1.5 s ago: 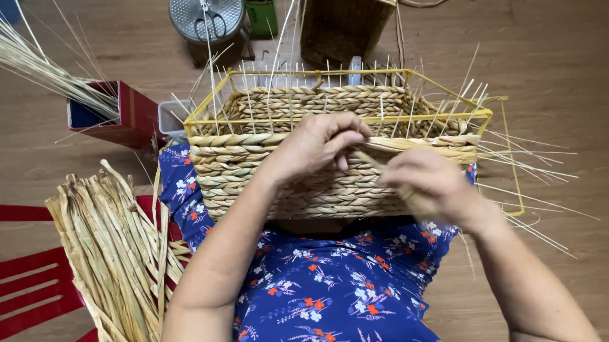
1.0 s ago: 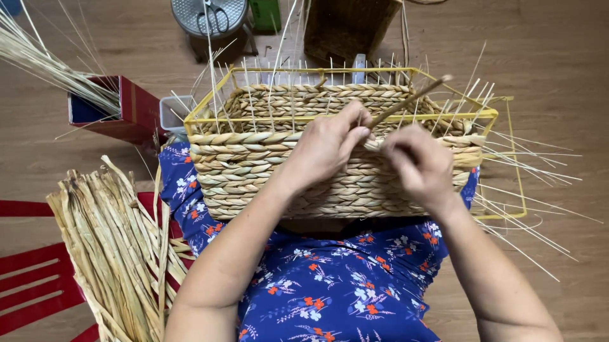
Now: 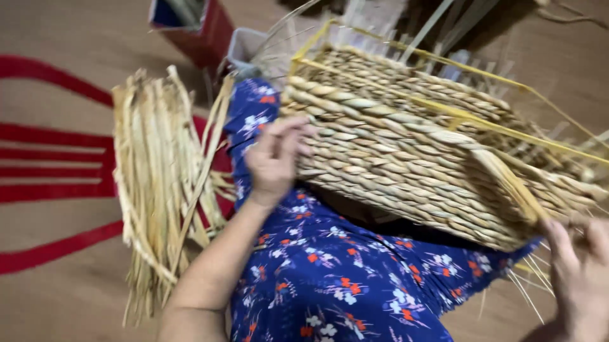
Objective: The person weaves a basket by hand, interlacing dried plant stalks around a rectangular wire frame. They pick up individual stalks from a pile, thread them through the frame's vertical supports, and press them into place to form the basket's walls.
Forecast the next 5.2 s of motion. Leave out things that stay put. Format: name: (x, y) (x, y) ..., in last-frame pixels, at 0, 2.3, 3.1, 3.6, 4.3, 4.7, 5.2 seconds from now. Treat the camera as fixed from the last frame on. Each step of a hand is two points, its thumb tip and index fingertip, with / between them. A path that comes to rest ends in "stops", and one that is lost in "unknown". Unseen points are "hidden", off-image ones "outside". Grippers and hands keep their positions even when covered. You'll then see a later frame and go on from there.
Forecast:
woven basket on yellow wire frame: (419, 152) (444, 150) stops
dried weaving stalk: (509, 185) (504, 220) (491, 238) (469, 189) (476, 221) (480, 238) (474, 242)
long dried weaving stalk: (552, 182) (552, 182) (552, 182) (552, 182) outside outside (533, 185)
left hand: (294, 131)/(299, 120) (471, 159)/(487, 141) (458, 178)/(478, 170) (484, 151)/(491, 134) (477, 156)/(485, 146) (481, 153)/(493, 149) (501, 131)/(510, 125)

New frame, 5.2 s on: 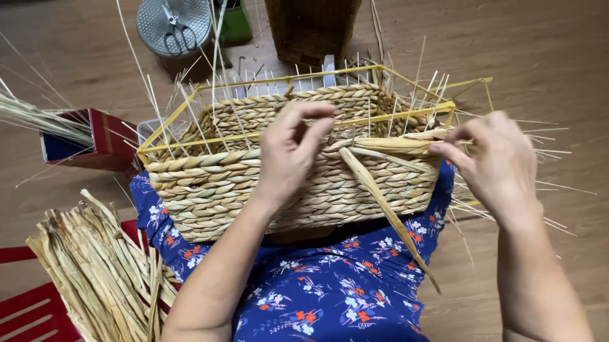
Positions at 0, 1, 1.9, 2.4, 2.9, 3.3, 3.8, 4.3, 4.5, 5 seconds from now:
dried weaving stalk: (390, 214) (430, 111) (393, 167) (388, 169) (387, 171) (408, 142) (389, 140) (390, 159) (392, 165) (411, 197)
long dried weaving stalk: (404, 145) (379, 150) (474, 146) (396, 146) (412, 146) (421, 167) (456, 132) (496, 94) (457, 140) (421, 141)
left hand: (332, 125)/(337, 116) (364, 140)/(357, 133) (367, 136)/(370, 132) (382, 140)/(382, 133) (374, 146)/(372, 126) (394, 151)/(387, 142) (379, 143)/(378, 140) (376, 140)/(375, 135) (371, 144)/(376, 133) (390, 141)/(401, 131)
right hand: (432, 149)/(454, 142) (389, 162)/(384, 145) (434, 171)/(437, 143) (395, 158)/(405, 138) (391, 189)/(402, 170) (425, 138)/(428, 132) (396, 143)/(401, 144) (397, 142)/(394, 123) (393, 131)/(396, 117) (426, 151)/(438, 129)

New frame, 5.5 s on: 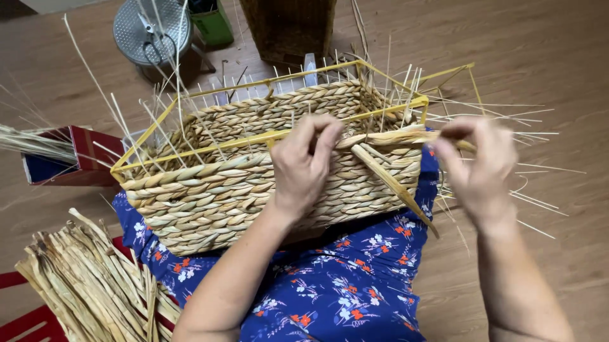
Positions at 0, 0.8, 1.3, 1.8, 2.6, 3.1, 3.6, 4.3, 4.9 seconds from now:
woven basket on yellow wire frame: (271, 161) (275, 160) (274, 163) (285, 156) (284, 158) (284, 157) (267, 163) (277, 157) (285, 156)
dried weaving stalk: (395, 188) (471, 120) (395, 160) (421, 174) (434, 153) (469, 112) (415, 181) (422, 173) (451, 120)
long dried weaving stalk: (404, 138) (393, 143) (481, 97) (421, 135) (439, 142) (408, 144) (422, 122) (424, 124) (458, 134)
left hand: (343, 127)/(344, 119) (380, 141)/(376, 132) (374, 129)/(370, 117) (398, 133)/(407, 119) (407, 156)/(408, 130) (394, 135)/(393, 125) (393, 122)/(395, 111) (386, 116)/(385, 105) (423, 133)/(415, 127)
right hand: (418, 148)/(435, 133) (407, 140)/(398, 123) (439, 127)/(435, 127) (429, 146)/(435, 122) (448, 164)/(459, 157) (423, 126)/(417, 111) (420, 130)/(423, 119) (443, 126)/(456, 124) (459, 113)/(471, 109)

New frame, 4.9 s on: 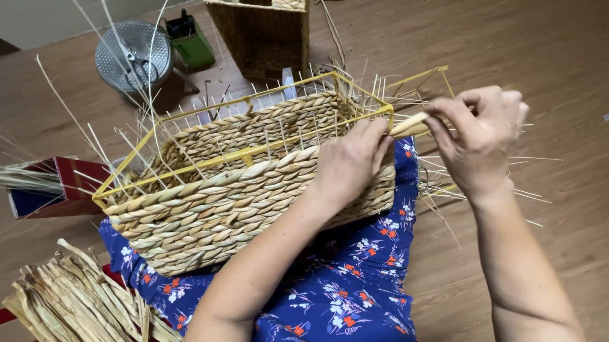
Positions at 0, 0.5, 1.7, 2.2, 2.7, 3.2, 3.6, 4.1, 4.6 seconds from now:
woven basket on yellow wire frame: (252, 176) (252, 177) (246, 179) (249, 180) (250, 178) (250, 178) (238, 176) (272, 229) (269, 173)
dried weaving stalk: (411, 124) (406, 68) (414, 166) (414, 166) (404, 149) (396, 168) (381, 201) hidden (227, 324)
long dried weaving stalk: (425, 136) (456, 142) (309, 120) (442, 128) (438, 131) (420, 133) (393, 137) (298, 151) (254, 187)
left hand: (391, 139)/(382, 134) (387, 150)/(376, 131) (251, 171)/(256, 160) (356, 175)/(368, 155) (376, 137)/(389, 118) (386, 113)/(385, 107) (368, 90)/(362, 76) (246, 158)/(206, 110) (143, 233)/(122, 218)
right hand: (422, 116)/(432, 111) (393, 131)/(390, 118) (405, 113)/(397, 105) (477, 113)/(465, 113) (415, 155)/(406, 151) (385, 112)/(386, 108) (396, 148)/(393, 134) (454, 159)/(423, 116) (375, 194)/(386, 164)

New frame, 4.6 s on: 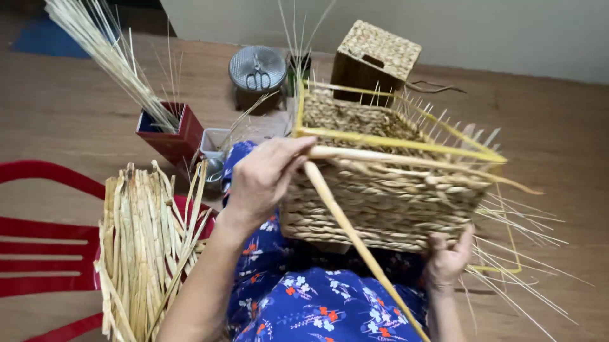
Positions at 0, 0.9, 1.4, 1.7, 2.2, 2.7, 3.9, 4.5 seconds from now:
woven basket on yellow wire frame: (385, 171) (367, 176) (364, 172) (358, 173) (358, 169) (363, 170) stops
dried weaving stalk: (357, 242) (307, 271) (299, 269) (293, 275) (314, 269) (300, 274) (382, 205) (376, 192)
long dried weaving stalk: (414, 161) (416, 146) (413, 165) (414, 170) (340, 188) (328, 178) hidden hidden
left hand: (308, 160)/(311, 141) (295, 183)/(297, 168) (287, 175)/(290, 167) (294, 173)/(295, 165) (296, 175)/(303, 167) (315, 177)/(315, 170) (315, 181)/(313, 172) (319, 173)/(315, 171)
right hand: (440, 236)/(455, 219) (342, 197)/(335, 178) (322, 177)/(325, 155) (307, 195)/(299, 183) (350, 195)/(357, 183) (339, 179)/(341, 178) (378, 180)/(363, 181) (339, 203)/(328, 192)

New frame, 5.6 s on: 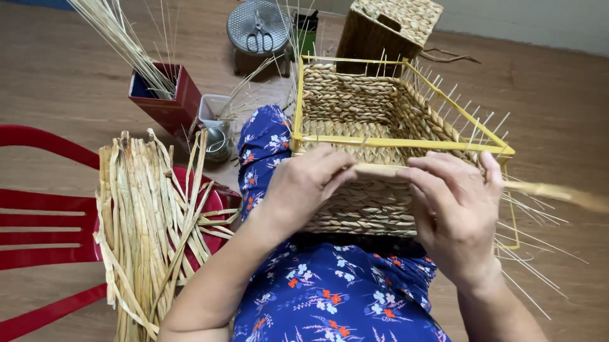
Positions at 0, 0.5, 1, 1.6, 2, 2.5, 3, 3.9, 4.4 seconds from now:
woven basket on yellow wire frame: (390, 152) (395, 155) (397, 150) (394, 150) (397, 149) (397, 151) (393, 153) (393, 150) (407, 154)
dried weaving stalk: hidden (489, 225) (413, 219) (375, 191) (379, 182) (356, 166) (382, 197) (437, 176) (387, 220)
long dried weaving stalk: (390, 172) (460, 136) (390, 167) (438, 187) (389, 165) (476, 107) (387, 166) (437, 200) (425, 203)
left hand: (350, 176)/(351, 153) (340, 156)/(341, 148) (363, 162)/(369, 152) (352, 169)/(356, 145) (349, 162)/(354, 146) (341, 151)/(336, 145) (356, 167)/(369, 150) (369, 181)/(369, 160) (353, 195)/(362, 180)
right hand: (406, 187)/(401, 176) (365, 170)/(360, 162) (398, 174)/(415, 165) (386, 212)/(395, 194) (402, 193)/(407, 173) (361, 173)/(364, 156) (393, 170)/(405, 145) (460, 178)/(466, 170) (421, 262)/(425, 252)

